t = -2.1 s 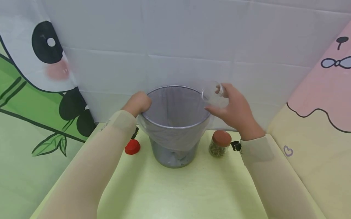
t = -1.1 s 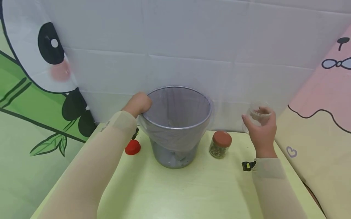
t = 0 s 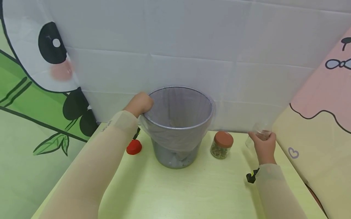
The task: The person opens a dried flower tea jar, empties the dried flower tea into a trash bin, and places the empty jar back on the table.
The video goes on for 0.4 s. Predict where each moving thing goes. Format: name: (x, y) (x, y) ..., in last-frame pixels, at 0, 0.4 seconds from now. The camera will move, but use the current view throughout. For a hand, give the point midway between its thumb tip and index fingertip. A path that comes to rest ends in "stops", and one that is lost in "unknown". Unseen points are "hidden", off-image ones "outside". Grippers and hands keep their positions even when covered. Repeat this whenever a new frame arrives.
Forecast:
empty clear glass jar: (258, 136) (252, 141)

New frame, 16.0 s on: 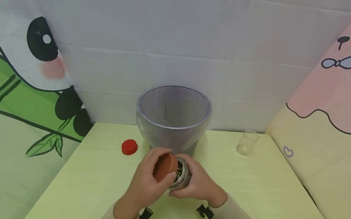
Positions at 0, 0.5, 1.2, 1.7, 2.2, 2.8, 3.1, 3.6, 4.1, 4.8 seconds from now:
glass jar of dried flower tea: (180, 174) (178, 172) (178, 170) (173, 179) stops
brown jar lid: (165, 168) (158, 168) (126, 152) (106, 147) (106, 141) (106, 147) (108, 147) (105, 149) stops
left hand: (169, 162) (161, 160) (128, 148) (109, 142) (108, 139) (107, 146) (108, 146) (110, 138) (119, 110) (137, 100)

